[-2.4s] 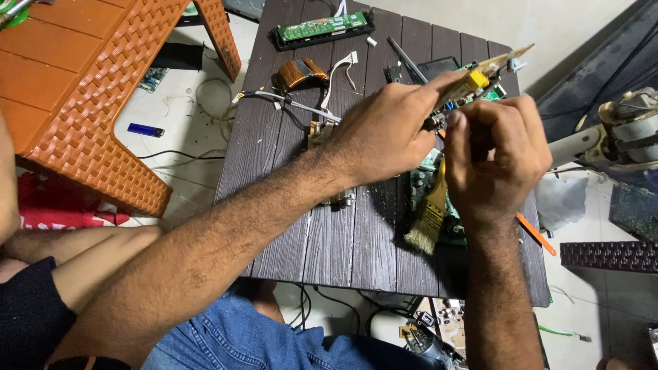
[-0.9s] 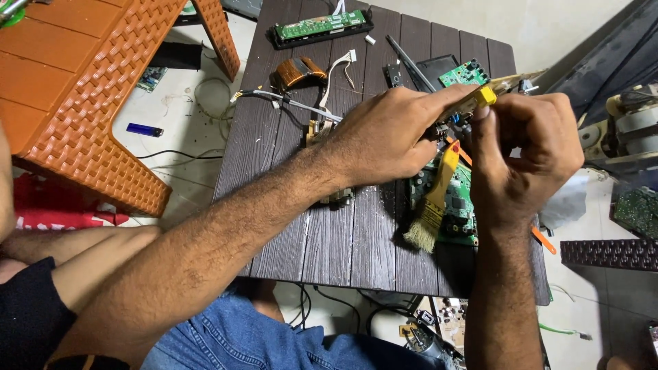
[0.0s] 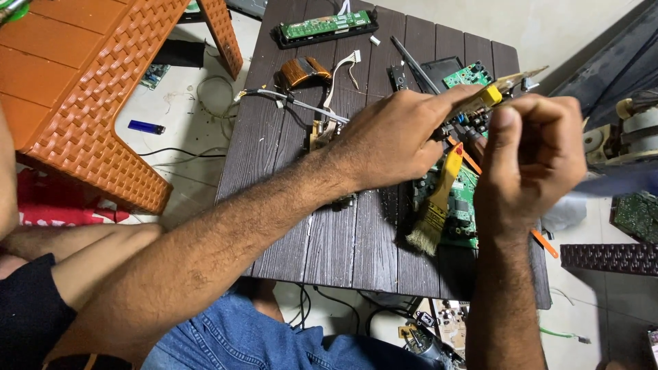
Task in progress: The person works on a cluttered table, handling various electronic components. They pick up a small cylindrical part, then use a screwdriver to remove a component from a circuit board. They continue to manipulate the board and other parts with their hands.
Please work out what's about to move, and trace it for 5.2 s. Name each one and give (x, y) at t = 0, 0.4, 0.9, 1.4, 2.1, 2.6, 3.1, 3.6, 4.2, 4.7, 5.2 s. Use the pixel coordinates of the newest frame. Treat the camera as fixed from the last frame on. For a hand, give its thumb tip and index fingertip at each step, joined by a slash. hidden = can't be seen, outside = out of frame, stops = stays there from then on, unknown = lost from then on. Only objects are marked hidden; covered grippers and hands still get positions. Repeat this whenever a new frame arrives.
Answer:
yellow-brown circuit board: (477, 100) (474, 97) (481, 110) (483, 104) (474, 92) (475, 95) (483, 100) (473, 107) (469, 83) (472, 91) (478, 103)
left hand: (427, 138)/(476, 81) (423, 136)/(473, 80) (433, 141)/(491, 88) (431, 137)/(484, 81) (431, 132)/(469, 70) (433, 136)/(474, 76) (424, 126)/(483, 76) (421, 134)/(483, 87) (437, 126)/(432, 122) (420, 127)/(472, 72) (423, 131)/(482, 79)
right hand: (508, 104)/(506, 116) (477, 111)/(485, 108) (490, 109)/(495, 115) (511, 108)/(491, 126) (481, 106)/(485, 105) (477, 106)/(480, 103) (481, 110)/(485, 124) (469, 112)/(471, 122) (469, 113)/(479, 91) (464, 118)/(470, 110) (462, 118)/(474, 124)

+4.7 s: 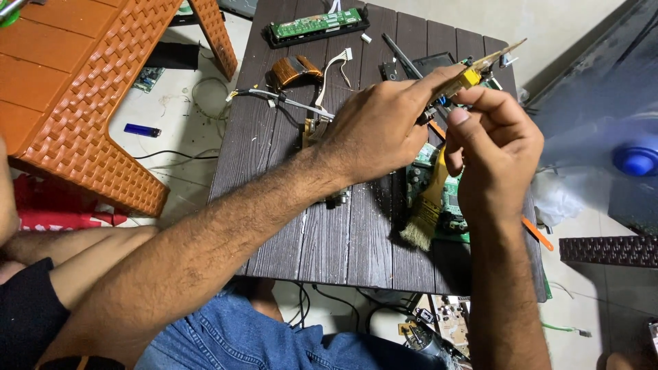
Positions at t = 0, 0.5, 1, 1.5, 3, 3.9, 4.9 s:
yellow-brown circuit board: (461, 84) (466, 96) (406, 52) (388, 42) (357, 19) (396, 78) (396, 92)
left hand: (411, 122)/(460, 65) (413, 125)/(469, 72) (396, 62)/(391, 49) (380, 29)/(373, 3) outside (380, 20)/(361, 2) (391, 37)/(368, 19)
right hand: (453, 111)/(458, 102) (451, 111)/(463, 116) (422, 123)/(421, 124) (415, 132)/(414, 133) (406, 70)/(407, 85) (456, 58)/(446, 58) (464, 44)/(453, 45)

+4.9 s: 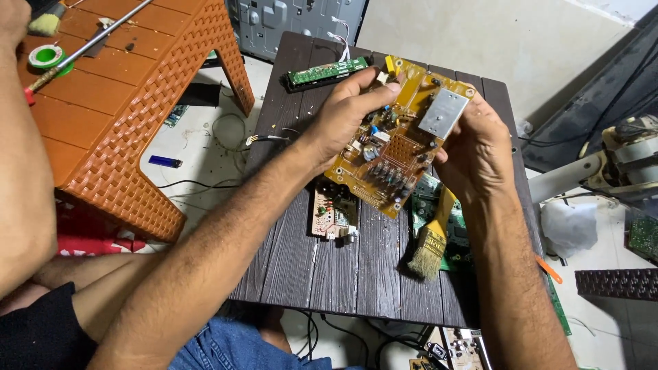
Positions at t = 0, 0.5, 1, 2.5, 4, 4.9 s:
yellow-brown circuit board: (399, 134) (391, 117) (392, 118) (374, 108) (400, 163) (403, 160)
left hand: (394, 89)/(373, 70) (391, 79)/(395, 71) (392, 80)/(399, 78) (366, 66)/(370, 73) (409, 129)/(426, 99) (410, 148)/(435, 96)
right hand: (458, 95)/(448, 95) (421, 121)/(416, 111) (415, 141)/(414, 138) (408, 190)/(418, 184) (439, 142)/(443, 145) (439, 138)/(441, 150)

